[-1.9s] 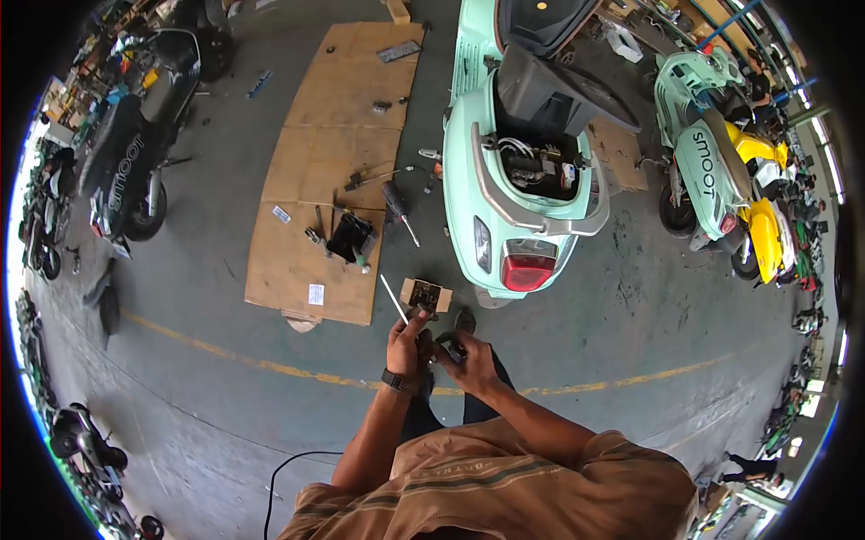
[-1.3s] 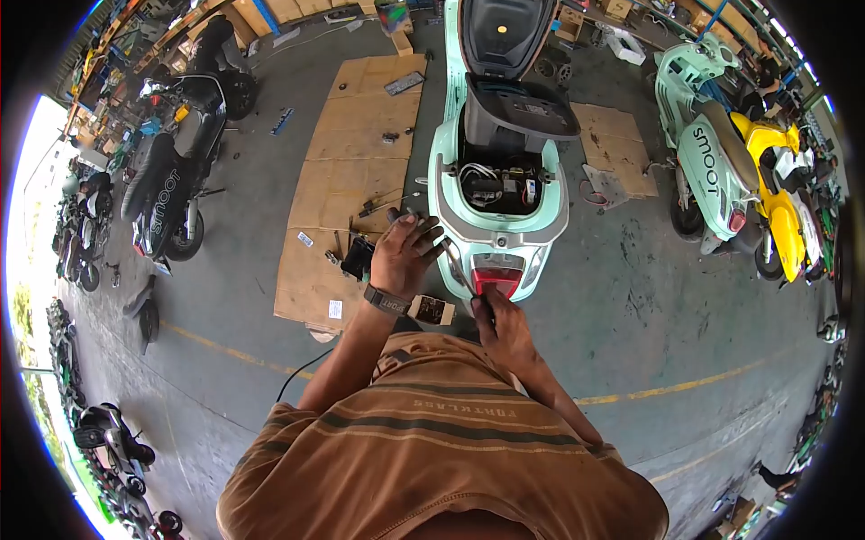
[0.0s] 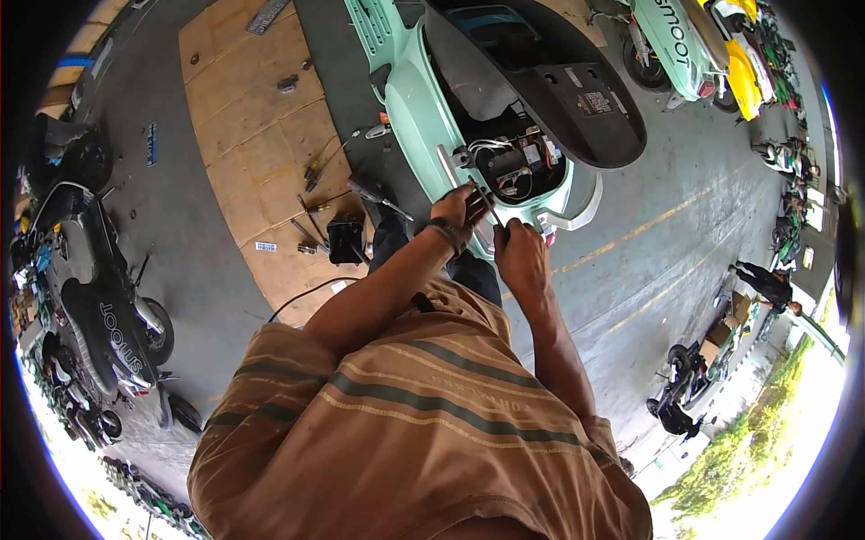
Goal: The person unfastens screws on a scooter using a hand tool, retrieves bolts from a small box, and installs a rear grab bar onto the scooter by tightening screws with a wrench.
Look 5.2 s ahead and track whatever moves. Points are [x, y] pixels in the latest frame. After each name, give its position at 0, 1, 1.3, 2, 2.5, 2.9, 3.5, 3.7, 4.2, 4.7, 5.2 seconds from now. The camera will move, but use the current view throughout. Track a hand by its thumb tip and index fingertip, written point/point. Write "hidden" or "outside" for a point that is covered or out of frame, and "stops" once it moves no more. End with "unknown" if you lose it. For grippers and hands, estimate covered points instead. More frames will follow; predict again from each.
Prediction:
metal T-handle socket wrench: [488, 205] [465, 156] [466, 155] [480, 165] [477, 163] [480, 155] [489, 155] [498, 164] [491, 159] [497, 164] [507, 173]
silver U-shaped rear grab bar: [538, 239] [516, 241] [518, 242] [508, 235] [515, 243] [519, 242] [518, 240] [521, 242] [526, 248] [515, 238] [505, 234]
left hand: [467, 184]/[474, 188] [452, 172]/[448, 177] [455, 171]/[452, 175] [469, 167]/[472, 161] [457, 169]/[447, 172] [454, 167]/[451, 176] [454, 167]/[451, 171] [451, 169]/[459, 170] [454, 163]/[462, 173] [449, 158]/[454, 169] [450, 159]/[455, 166]
right hand: [501, 229]/[509, 235] [482, 164]/[486, 169] [482, 161]/[485, 165] [490, 161]/[494, 158] [484, 169]/[490, 155] [487, 141]/[504, 158] [503, 161]/[496, 135] [502, 164]/[512, 162] [491, 154]/[500, 145] [490, 163]/[498, 152] [513, 161]/[525, 153]

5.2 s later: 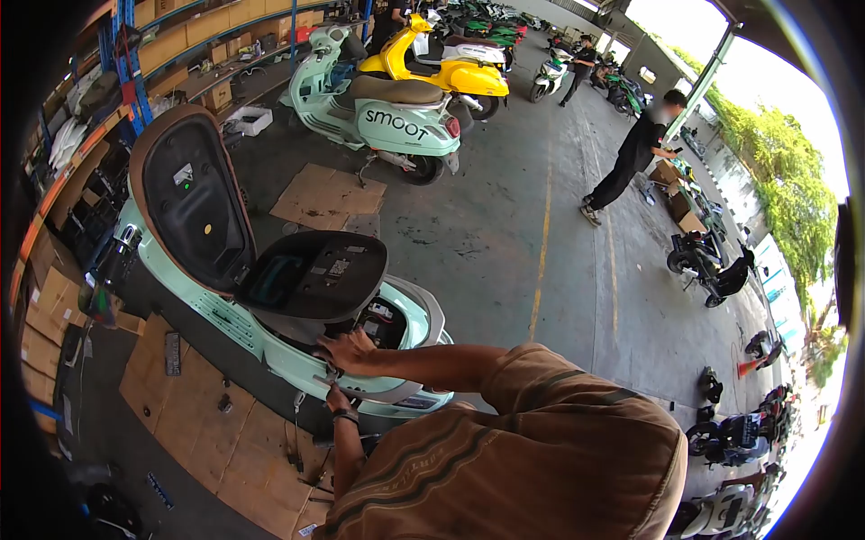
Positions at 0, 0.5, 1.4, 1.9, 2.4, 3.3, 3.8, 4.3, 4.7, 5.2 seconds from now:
metal T-handle socket wrench: [330, 362] [332, 364] hidden hidden [318, 352] [317, 364] [315, 356] [326, 356] [324, 362] [313, 375]
left hand: [330, 379]/[340, 380] [330, 377]/[336, 381] [333, 364]/[328, 359] [339, 363]/[331, 362] [327, 361]/[326, 361] [326, 369]/[326, 369] [331, 366]/[330, 360] [332, 367]/[334, 364] [331, 368]/[332, 364] [324, 373]/[329, 381]
right hand: [321, 354]/[331, 341] [326, 369]/[339, 357] [312, 347]/[326, 351] [323, 368]/[333, 366] [326, 370]/[317, 356] [318, 374]/[324, 361] [307, 362]/[318, 351] [329, 362]/[330, 348] [323, 375]/[331, 359] [316, 376]/[314, 362]

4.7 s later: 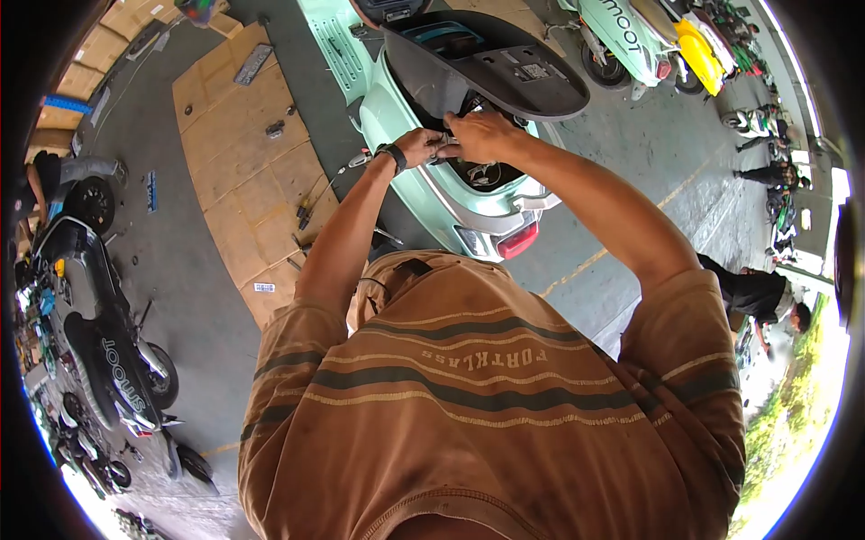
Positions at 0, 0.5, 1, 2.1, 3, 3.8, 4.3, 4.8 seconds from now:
metal T-handle socket wrench: [447, 138] [430, 141] [438, 135] [432, 138] [441, 135] [432, 140] [440, 132] [431, 136]
left hand: [445, 149]/[447, 146] [423, 151]/[418, 161] [421, 151]/[413, 158] [420, 149]/[415, 155] [421, 152]/[413, 156] [402, 148]/[399, 134] [436, 142]/[436, 136] [433, 145]/[435, 138]
right hand: [443, 147]/[462, 140] [436, 143]/[442, 129] [443, 121]/[459, 119] [428, 148]/[440, 133] [454, 109]/[464, 132] [433, 135]/[450, 141] [439, 138]/[443, 118] [437, 144]/[440, 126]

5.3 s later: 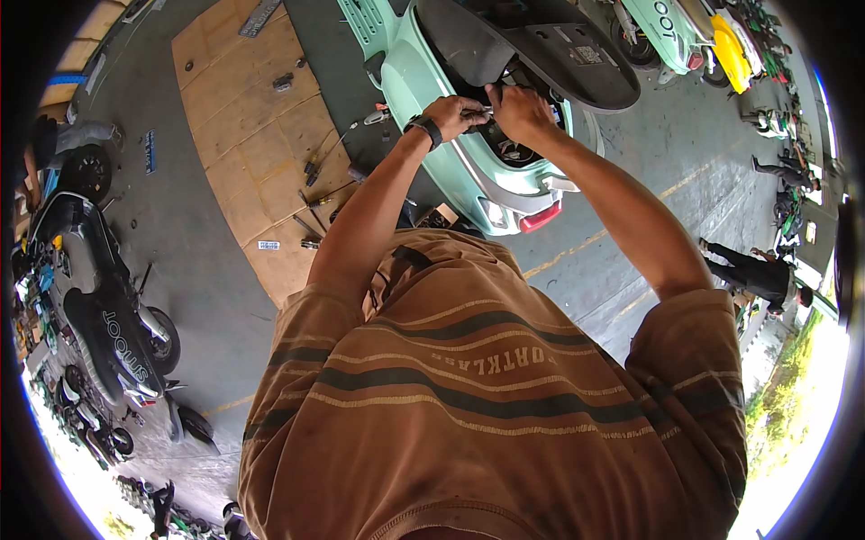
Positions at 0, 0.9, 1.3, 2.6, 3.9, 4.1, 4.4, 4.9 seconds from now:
metal T-handle socket wrench: [484, 109] [468, 115] [481, 112] [481, 109] [473, 110] [524, 165] [582, 244] [612, 264]
left hand: [483, 121]/[480, 110] [474, 120]/[476, 112] [474, 119]/[475, 113] [445, 116]/[441, 122] [455, 140]/[447, 112] [478, 117]/[479, 108] [499, 110]/[500, 109] [603, 265]/[594, 259]
right hand: [494, 91]/[509, 103] [479, 110]/[488, 124] [488, 122]/[488, 103] [495, 116]/[494, 93] [470, 110]/[482, 121] [490, 117]/[498, 141] [582, 247]/[581, 246] [622, 269]/[621, 258]

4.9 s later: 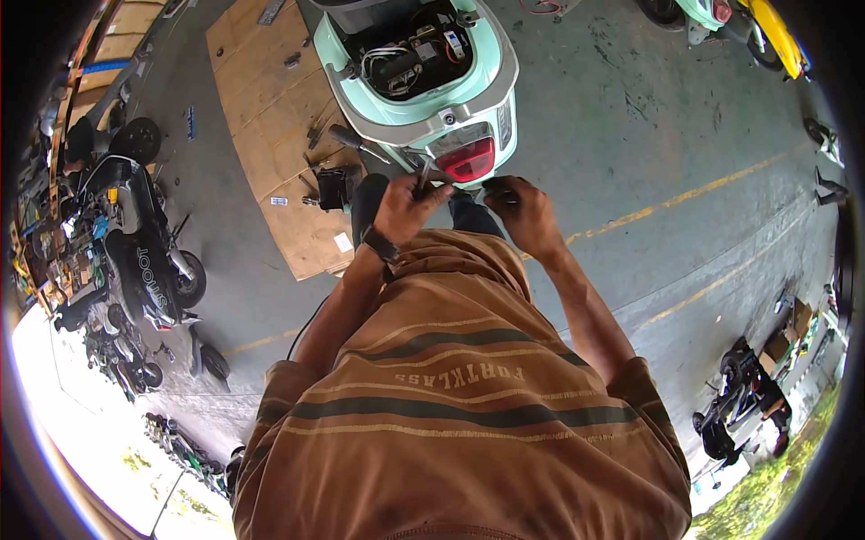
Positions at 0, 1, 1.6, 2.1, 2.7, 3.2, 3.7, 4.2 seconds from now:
metal T-handle socket wrench: [473, 193] [609, 220] [677, 81] outside [495, 9] outside outside outside
silver U-shaped rear grab bar: [449, 127] [449, 127] [449, 127] [449, 127] [449, 127] [454, 131] [458, 151] [455, 144]
left hand: [446, 191]/[444, 185] [552, 256]/[547, 250] [628, 103]/[622, 104] [517, 7]/[522, 10] [492, 18]/[491, 19] [463, 73]/[444, 84] [444, 144]/[438, 134] [445, 140]/[442, 134]
right hand: [494, 202]/[494, 187] [647, 217]/[636, 209] [709, 71]/[698, 66] outside [522, 3]/outside outside outside outside

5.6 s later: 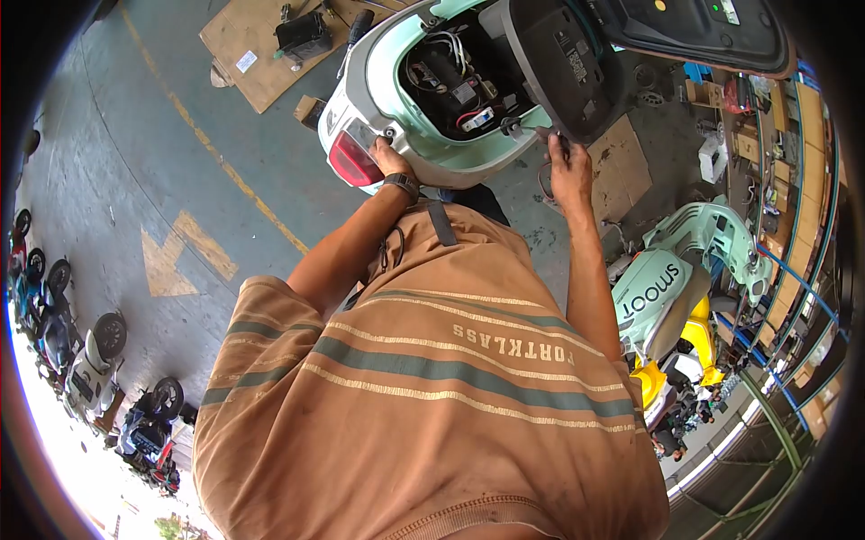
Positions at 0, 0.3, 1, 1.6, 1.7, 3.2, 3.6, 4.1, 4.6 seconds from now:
metal T-handle socket wrench: [551, 135] [552, 135] [580, 146] [548, 139] [556, 140] [552, 147] stops
left hand: [375, 138]/[386, 133] [376, 139]/[386, 135] [387, 134]/[391, 135] [536, 141]/[531, 132] [539, 142]/[537, 132] [539, 142]/[537, 135] [418, 99]/[414, 75] [429, 92]/[416, 75] [435, 101]/[424, 66]
right hand: [551, 138]/[547, 133] [557, 133]/[565, 132] [566, 144]/[579, 125] [558, 144]/[562, 149] [565, 151]/[569, 146] [555, 141]/[561, 135] [568, 154]/[574, 145] [577, 168]/[579, 167] [574, 167]/[580, 144]

